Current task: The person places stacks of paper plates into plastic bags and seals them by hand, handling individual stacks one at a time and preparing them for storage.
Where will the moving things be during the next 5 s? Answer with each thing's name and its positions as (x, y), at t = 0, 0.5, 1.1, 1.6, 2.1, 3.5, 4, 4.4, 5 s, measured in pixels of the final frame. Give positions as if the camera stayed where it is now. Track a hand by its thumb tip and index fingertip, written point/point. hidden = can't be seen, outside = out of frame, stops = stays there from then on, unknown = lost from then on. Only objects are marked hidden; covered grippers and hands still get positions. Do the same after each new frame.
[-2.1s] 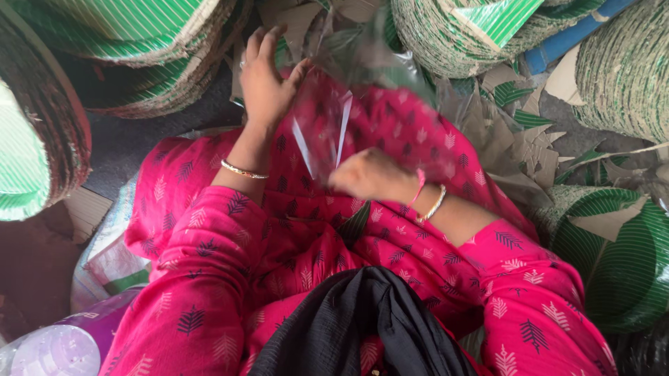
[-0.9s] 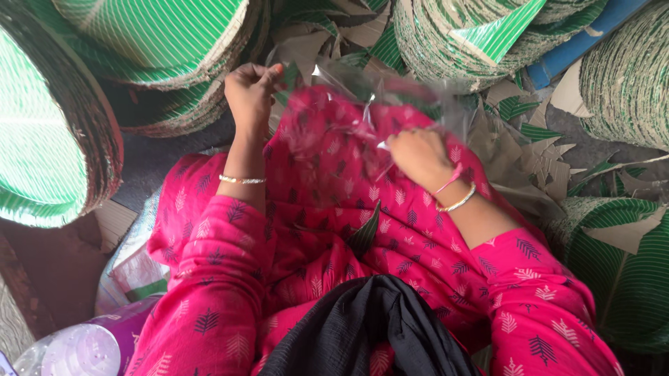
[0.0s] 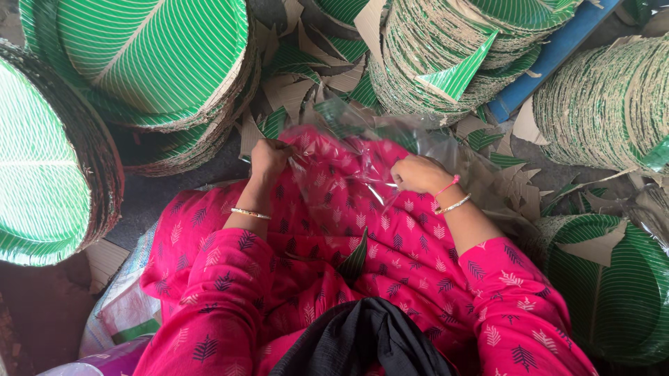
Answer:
clear plastic bag: (355, 162) (362, 160) (360, 168) (362, 165) (366, 123) (408, 150) (372, 139) (391, 135) (366, 147)
left hand: (292, 149)/(288, 149) (310, 152)/(310, 149) (341, 165)/(334, 169) (344, 172)/(325, 177) (285, 127)/(281, 128) (318, 154)/(328, 134) (318, 148)/(342, 99) (345, 175)/(390, 130) (288, 135)/(303, 120)
right hand: (403, 188)/(402, 184) (380, 177)/(380, 164) (334, 183)/(341, 175) (337, 180)/(341, 177) (471, 99)/(472, 101) (512, 127)/(527, 91) (428, 217)/(426, 209) (385, 140)/(391, 112) (387, 169)/(386, 146)

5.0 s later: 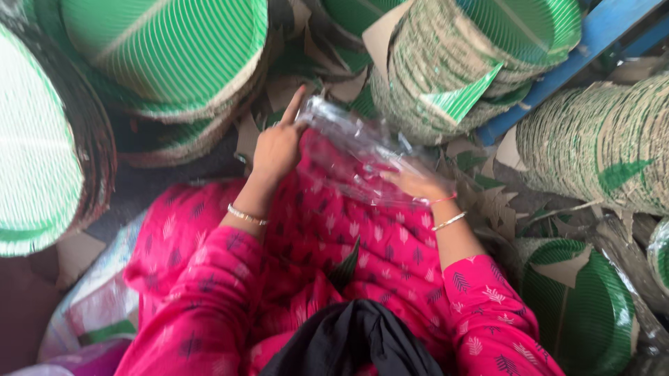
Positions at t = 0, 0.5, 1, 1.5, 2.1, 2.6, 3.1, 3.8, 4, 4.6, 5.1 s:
clear plastic bag: (366, 157) (364, 158) (359, 178) (384, 183) (409, 171) (418, 153) (420, 161) (422, 172) (396, 169) (363, 157) (351, 158)
stack of green paper plates: (40, 141) (40, 141) (40, 141) (40, 141) outside (53, 151) (379, 244) (346, 238) (348, 240) (358, 238) (353, 253)
single green paper plate: hidden hidden hidden hidden hidden hidden (388, 24) (407, 124) stops
left hand: (293, 138)/(309, 125) (301, 142)/(306, 120) (301, 155)/(305, 150) (312, 162)/(311, 162) (315, 160)/(314, 159) (344, 149)/(339, 142) (314, 141)/(322, 150) (297, 138)/(327, 165) (312, 150)/(328, 167) (309, 176)/(316, 169) (318, 165)/(325, 167)
right hand: (384, 180)/(384, 158) (353, 211)/(347, 192) (327, 224)/(314, 201) (91, 156)/(92, 82) (46, 92)/(34, 20) (173, 94)/(160, 16) (441, 194)/(434, 146) (396, 203)/(385, 173) (397, 205)/(383, 179) (409, 239)/(397, 214) (275, 147)/(263, 126)

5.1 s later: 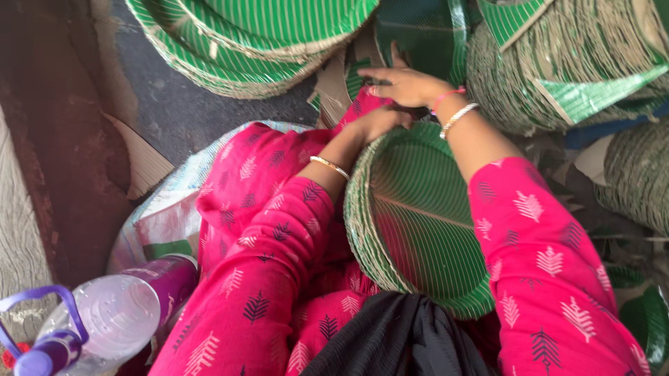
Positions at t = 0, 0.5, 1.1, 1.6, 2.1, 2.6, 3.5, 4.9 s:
clear plastic bag: (450, 120) (436, 120) (431, 112) (426, 106) (421, 94) (512, 141) (554, 138) (576, 145)
stack of green paper plates: (423, 219) (423, 228) (419, 227) (426, 218) (439, 209) (470, 193) (585, 151) (610, 143)
single green paper plate: (423, 37) outside outside (573, 29) stops
left hand: (413, 123)/(416, 125) (423, 128)/(423, 134) (417, 133)/(417, 132) (404, 122)/(407, 124) (393, 116)/(404, 99) (395, 125)/(413, 101) (457, 28)/outside (505, 210)/(597, 176)
right hand: (372, 96)/(362, 71) outside (340, 56)/(329, 57) (411, 10)/(390, 4) (485, 174)/(494, 131) (556, 222)/(548, 201) (664, 218)/(658, 204) outside

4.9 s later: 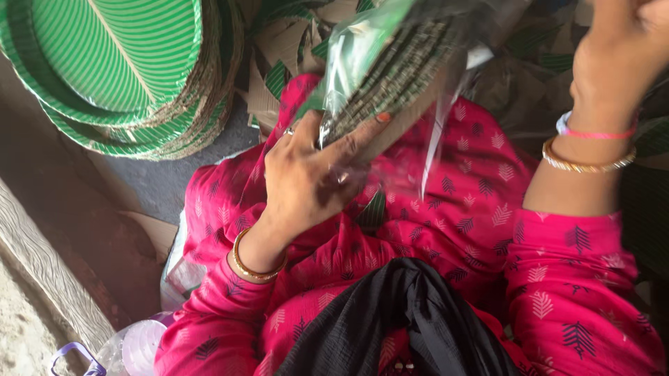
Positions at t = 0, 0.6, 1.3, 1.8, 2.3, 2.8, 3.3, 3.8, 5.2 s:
clear plastic bag: (402, 78) (388, 82) (393, 87) (393, 91) (393, 90) (394, 89) (395, 89) (401, 91) (383, 94)
stack of green paper plates: (392, 73) (387, 77) (389, 87) (388, 91) (388, 91) (389, 90) (391, 90) (396, 91) (378, 95)
left hand: (356, 176)/(376, 118) (377, 177)/(377, 112) (383, 211)/(378, 120) (379, 207)/(379, 125) (387, 199)/(380, 131) (387, 203)/(375, 127) (387, 204)/(377, 128) (385, 195)/(370, 120) (383, 198)/(380, 138)
right hand: outside/(603, 12) (420, 118)/(414, 125) (417, 129)/(404, 134) (426, 128)/(420, 138) (425, 128)/(396, 121) (436, 123)/(410, 126) (438, 126)/(411, 127) (437, 128)/(406, 122) (430, 134)/(403, 124)

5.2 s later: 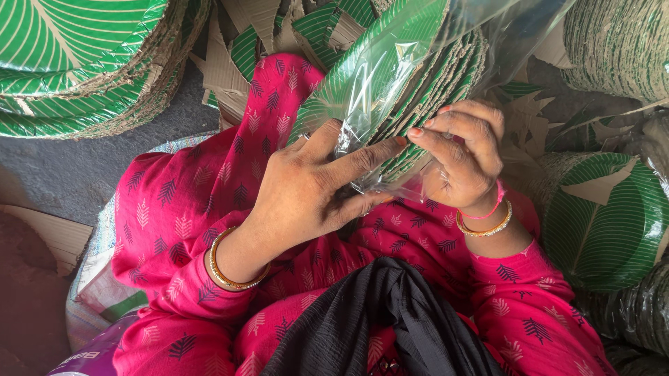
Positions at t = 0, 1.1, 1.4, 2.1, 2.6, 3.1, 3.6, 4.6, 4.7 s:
clear plastic bag: (402, 94) (434, 127) (382, 155) (526, 216) (484, 225) (447, 246) (352, 187) (422, 187) (435, 188)
stack of green paper plates: (397, 94) (422, 131) (382, 159) (509, 198) (464, 201) (411, 232) (346, 187) (398, 181) (417, 182)
left hand: (387, 203)/(399, 141) (344, 175)/(341, 160) (295, 131)/(318, 139) (384, 244)/(381, 175) (391, 261)/(408, 224) (378, 284)/(390, 233) (250, 89)/(248, 90) (388, 296)/(388, 262) (411, 339)/(420, 272)
right hand: (435, 143)/(415, 129) (484, 127)/(508, 94) (463, 193)/(471, 165) outside outside/(668, 237) outside/(658, 268) (610, 184)/(589, 179) (534, 176)/(520, 159) (549, 165)/(527, 166)

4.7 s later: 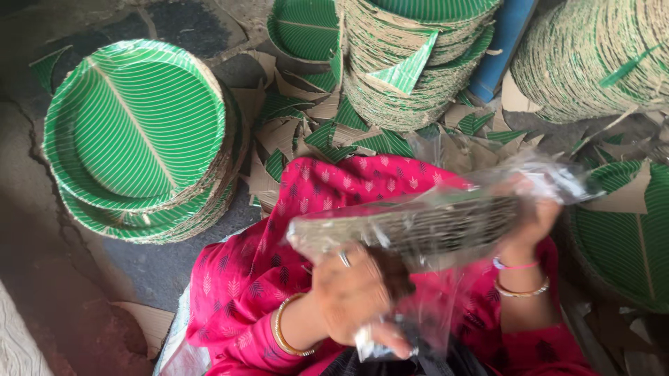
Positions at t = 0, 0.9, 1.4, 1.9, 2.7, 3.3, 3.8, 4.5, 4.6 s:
clear plastic bag: (423, 230) (434, 239) (414, 236) (404, 247) (393, 203) (374, 196) (369, 198) (367, 221) (367, 229)
stack of green paper plates: (408, 228) (424, 240) (392, 234) (382, 245) (370, 209) (360, 201) (361, 199) (365, 224) (364, 232)
left hand: (413, 348)/(404, 288) (389, 317)/(390, 223) (381, 266)/(375, 211) (368, 261)/(369, 233) (304, 189)/(305, 191) (280, 192)/(282, 194) (287, 195)/(301, 183) (255, 203)/(297, 203) (255, 199)/(294, 207)
right hand: (527, 190)/(512, 197) (526, 182)/(509, 186) (515, 192)/(489, 179) (488, 189)/(472, 184) (560, 176)/(558, 175) (436, 224)/(428, 127) (441, 185)/(426, 168) (511, 180)/(482, 180) (508, 193)/(482, 190)

